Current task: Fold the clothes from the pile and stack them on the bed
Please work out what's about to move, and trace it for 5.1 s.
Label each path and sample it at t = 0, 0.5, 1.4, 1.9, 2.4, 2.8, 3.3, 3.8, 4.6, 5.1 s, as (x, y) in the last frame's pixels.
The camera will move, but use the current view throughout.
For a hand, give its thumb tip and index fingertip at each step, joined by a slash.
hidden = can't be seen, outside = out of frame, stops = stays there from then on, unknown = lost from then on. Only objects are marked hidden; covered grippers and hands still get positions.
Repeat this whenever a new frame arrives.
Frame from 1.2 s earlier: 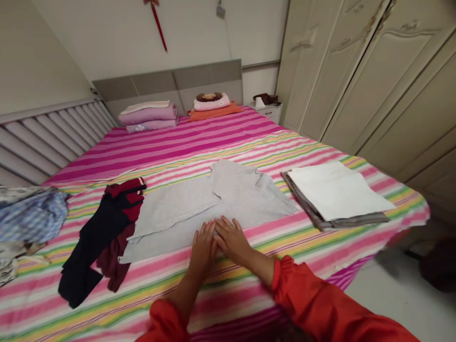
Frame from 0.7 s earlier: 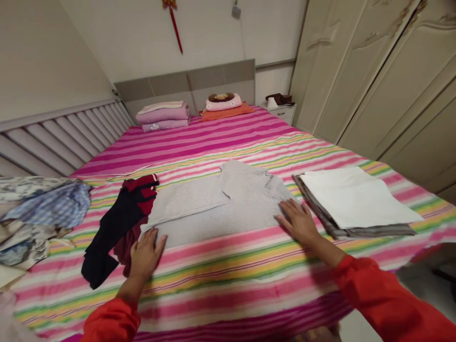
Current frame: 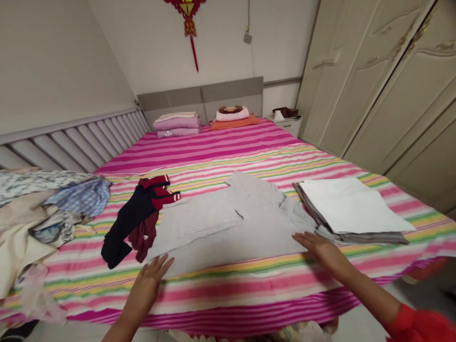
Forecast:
left hand: (150, 278)/(172, 258) (186, 259)/(186, 245) (161, 259)/(150, 255) (160, 254)/(153, 256) unknown
right hand: (313, 246)/(289, 236) (276, 252)/(260, 240) (300, 241)/(303, 232) (310, 249)/(311, 240) (321, 249)/(323, 244) (320, 251)/(323, 251) (317, 247)/(324, 252) (328, 242)/(336, 248) (255, 239)/(250, 228) (251, 185)/(251, 179)

